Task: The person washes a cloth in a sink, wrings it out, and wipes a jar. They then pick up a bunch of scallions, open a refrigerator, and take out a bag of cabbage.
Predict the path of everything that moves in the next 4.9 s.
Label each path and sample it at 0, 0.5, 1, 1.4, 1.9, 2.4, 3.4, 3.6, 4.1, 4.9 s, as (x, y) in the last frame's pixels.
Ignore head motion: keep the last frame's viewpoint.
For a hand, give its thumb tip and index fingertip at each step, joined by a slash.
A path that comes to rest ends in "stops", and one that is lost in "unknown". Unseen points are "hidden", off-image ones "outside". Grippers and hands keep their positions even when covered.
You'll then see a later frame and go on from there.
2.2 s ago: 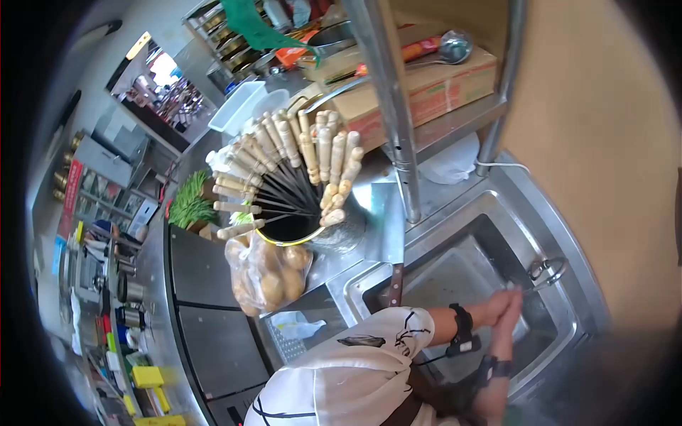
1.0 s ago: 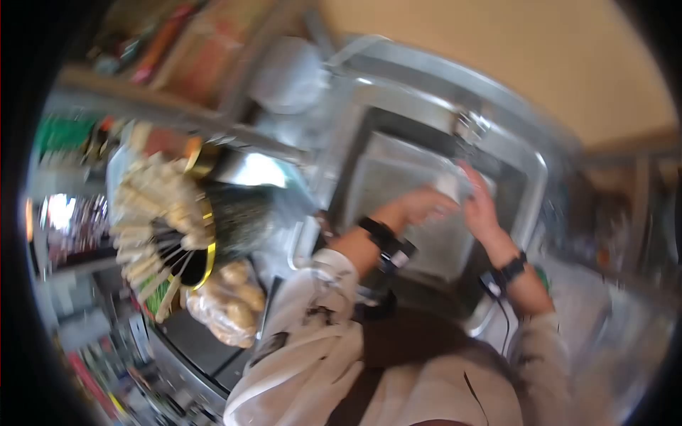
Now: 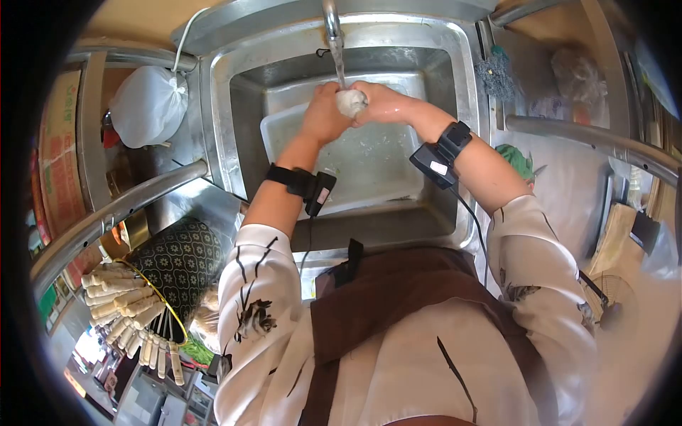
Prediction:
white cloth: (351, 102) (344, 102) (341, 125) (315, 147) (343, 164) (386, 206) hidden hidden hidden hidden
clear jar with blue label: (549, 109) (549, 109) (549, 109) (549, 109) (549, 109) (536, 118) (527, 181) (528, 182) hidden hidden
gold and red jar lid: hidden hidden (579, 119) (579, 119) (579, 119) (569, 116) (567, 199) (566, 201) (571, 203) (576, 201)
small faucet handle: (323, 52) (323, 52) (323, 52) (338, 37) (346, 42) stops
left hand: (348, 114)/(338, 83) (321, 89)/(337, 92) (327, 103)/(341, 107) (303, 125)/(318, 133) (324, 147)/(349, 146) (371, 174)/(390, 174) (552, 216)/(567, 181) (555, 217)/(568, 182) (558, 217)/(573, 183) (548, 202)/(564, 173)
right hand: (354, 120)/(347, 98) (362, 83)/(358, 84) (355, 63)/(350, 46) (340, 56)/(326, 47) (554, 152)/(552, 150) (568, 120)/(581, 115) (556, 206)/(579, 188) (556, 207)/(576, 187) (558, 207)/(577, 187) (560, 199)/(573, 184)

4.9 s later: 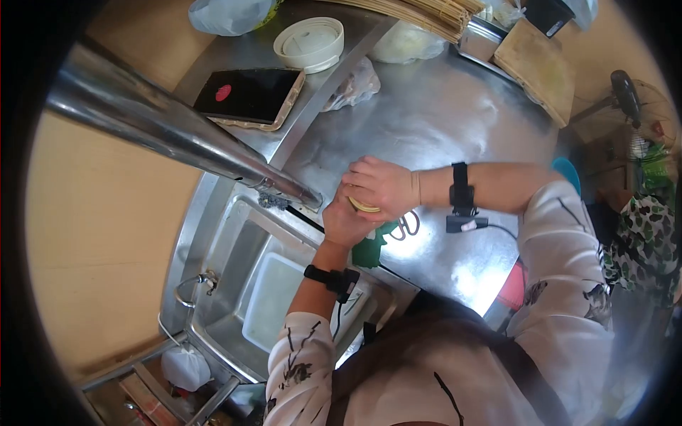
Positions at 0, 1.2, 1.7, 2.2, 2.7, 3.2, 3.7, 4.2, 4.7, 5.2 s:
white cloth: hidden (348, 230) (348, 228) (349, 225) (349, 223) (373, 247) stops
green cloth: (370, 246) (418, 247) (352, 201) (350, 192) (350, 191) (354, 194) (378, 195) (357, 234) (382, 260) (415, 267)
left hand: (383, 211)/(357, 181) (350, 235)/(338, 211) (384, 226)/(352, 193) (382, 211)/(364, 182) (368, 220)/(343, 193) (369, 226)/(357, 219) (343, 221)/(346, 207) (324, 243)/(350, 206) (375, 262)/(380, 225) (438, 279)/(430, 246)
right hand: (365, 212)/(350, 193) (439, 226)/(431, 217) (356, 215)/(349, 173) (352, 205)/(346, 173) (354, 207)/(347, 169) (353, 209)/(357, 167) (380, 209)/(389, 161) (372, 270)/(374, 214) (400, 291)/(388, 254) (421, 289)/(433, 255)

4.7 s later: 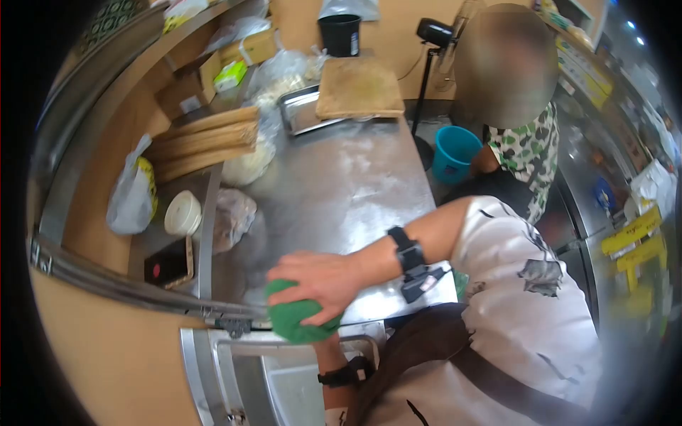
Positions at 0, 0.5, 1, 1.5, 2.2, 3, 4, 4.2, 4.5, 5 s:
white cloth: (313, 311) (313, 311) (313, 311) (323, 308) (338, 303) (353, 313) (347, 322) (351, 311) (354, 318) (345, 325)
green cloth: (299, 313) (345, 304) (353, 290) (349, 229) (343, 226) stops
left hand: (303, 318)/(295, 295) (371, 301)/(342, 284) (376, 304)/(336, 295) (340, 323)/(320, 310) (328, 315)/(317, 292) (331, 327)/(317, 311) (337, 349)/(326, 342) (337, 354)/(326, 346) (341, 357)/(330, 349) (347, 357)/(336, 349)
right hand: (309, 321)/(276, 302) (351, 314)/(334, 288) (366, 295)/(356, 264) (362, 225)/(362, 214) (363, 321)/(333, 267) (371, 284)/(356, 262) (348, 281)/(344, 271) (352, 256)/(352, 249) (361, 263)/(360, 256) (342, 292)/(335, 291)

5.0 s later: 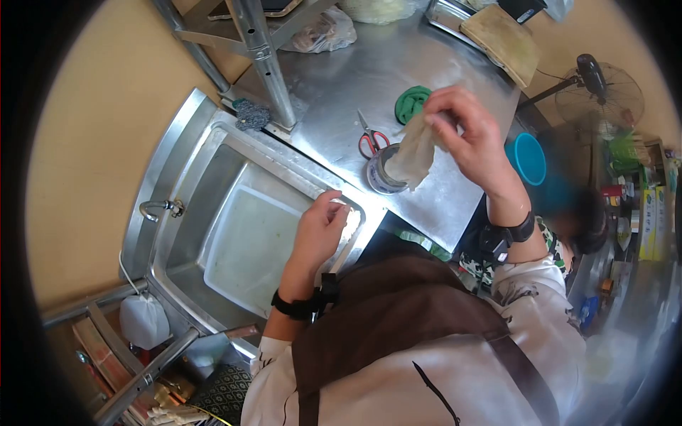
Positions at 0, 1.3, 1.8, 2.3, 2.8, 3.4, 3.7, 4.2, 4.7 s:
white cloth: (413, 152) (439, 158) (433, 161) (446, 157) (452, 152) (495, 132) (477, 140) (285, 202) (240, 204)
left hand: (345, 209)/(340, 194) (406, 176)/(390, 157) (378, 165)/(378, 151) (390, 178)/(387, 159) (402, 152)/(402, 145) (461, 116)/(466, 111) (420, 124)/(409, 112) (262, 205)/(282, 181) (224, 204)/(234, 181)
right hand: (437, 122)/(436, 114) (442, 119)/(438, 109) (456, 144)/(458, 137) (456, 148)/(458, 142) (437, 163)/(437, 151) (484, 137)/(454, 126) (464, 132)/(452, 113) (265, 192)/(274, 171) (230, 236)/(224, 193)

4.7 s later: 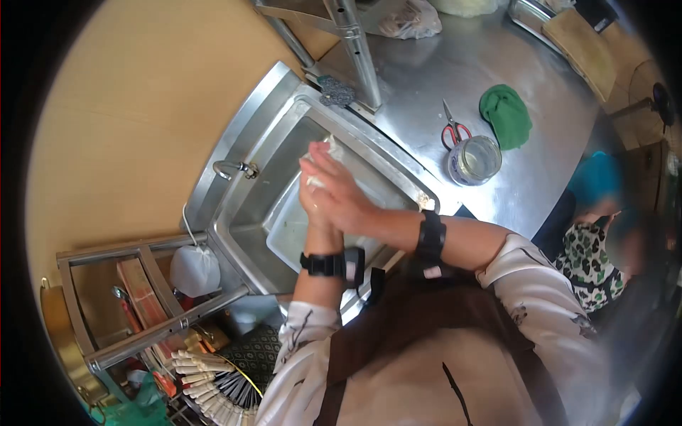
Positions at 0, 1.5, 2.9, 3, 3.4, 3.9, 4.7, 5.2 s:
white cloth: (323, 162) (375, 159) (321, 171) (313, 172) (328, 168) (316, 194) (323, 219) (307, 225)
clear jar with blue label: (473, 161) (473, 161) (473, 161) (473, 161) (473, 161) (469, 157) (456, 116) (389, 71)
left hand: (304, 165)/(316, 146) (347, 154)/(373, 132) (305, 175)/(321, 161) (296, 176)/(312, 161) (309, 173)/(324, 165) (303, 182)/(311, 181) (307, 211)/(314, 208) (283, 215)/(292, 213)
right hand: (306, 195)/(307, 154) (477, 168)/(470, 171) (319, 217)/(306, 187) (315, 205)/(304, 189) (322, 198)/(318, 173) (482, 173)/(476, 129) (458, 117)/(453, 84) (374, 54)/(377, 34)

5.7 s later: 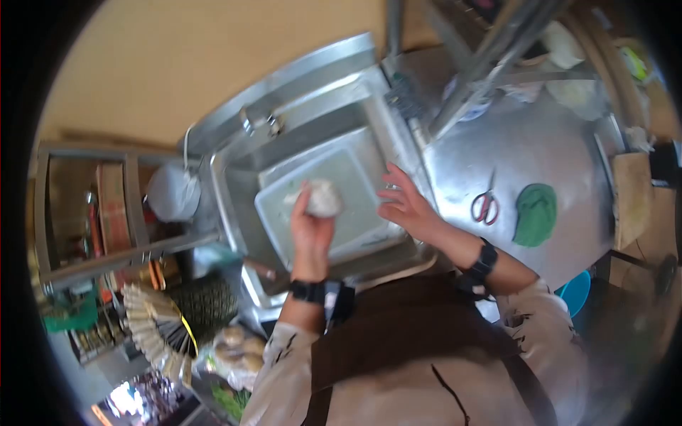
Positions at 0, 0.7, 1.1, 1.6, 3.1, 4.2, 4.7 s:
white cloth: (321, 199) (302, 184) (287, 208) (297, 196) (293, 211) (290, 229) (278, 211)
left hand: (305, 190)/(311, 180) (293, 194)/(300, 181) (283, 197)/(290, 185) (292, 209)/(300, 194) (288, 211)/(297, 198) (279, 206)/(292, 193) (297, 232)/(295, 229)
right hand: (386, 202)/(390, 169) (302, 189)/(303, 170) (277, 206)/(285, 182) (295, 191)/(299, 173) (291, 198)/(288, 182) (287, 216)/(285, 199) (295, 225)/(268, 227)

